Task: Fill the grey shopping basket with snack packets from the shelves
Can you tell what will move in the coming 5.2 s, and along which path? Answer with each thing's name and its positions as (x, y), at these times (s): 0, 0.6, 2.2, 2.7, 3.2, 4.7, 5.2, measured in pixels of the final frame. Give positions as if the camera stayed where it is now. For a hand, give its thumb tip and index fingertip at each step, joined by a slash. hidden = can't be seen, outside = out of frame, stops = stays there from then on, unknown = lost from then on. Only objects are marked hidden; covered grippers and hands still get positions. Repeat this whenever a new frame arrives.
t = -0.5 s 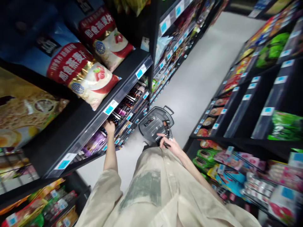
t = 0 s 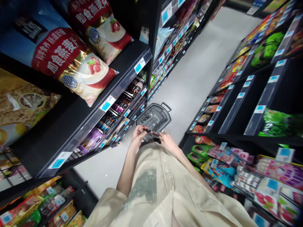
dark brown snack packet: (151, 132) (153, 132) (136, 82) (136, 84) hidden hidden hidden
black and blue snack packet: (145, 119) (145, 119) (145, 119) (145, 119) (145, 119) (146, 128) (160, 124)
black and orange snack packet: (149, 116) (149, 116) (149, 116) (149, 116) (149, 116) (150, 121) (154, 124)
left hand: (147, 132)/(144, 129) (147, 134)/(142, 129) (141, 84)/(136, 81) (144, 85)/(136, 83) (169, 134)/(168, 135) (145, 128)/(146, 128) (160, 127)/(161, 127)

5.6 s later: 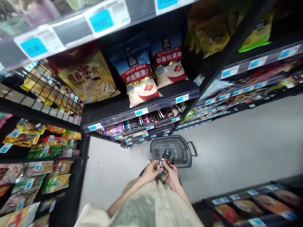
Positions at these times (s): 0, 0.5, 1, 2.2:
black and blue snack packet: (165, 158) (147, 159) hidden (136, 121)
black and orange snack packet: (171, 163) (156, 156) (160, 158) (192, 165)
left hand: (162, 168)/(160, 163) (149, 175)/(147, 166) unknown
right hand: (164, 161)/(167, 163) (147, 154)/(152, 153) (153, 153)/(156, 155) (198, 164)/(197, 163)

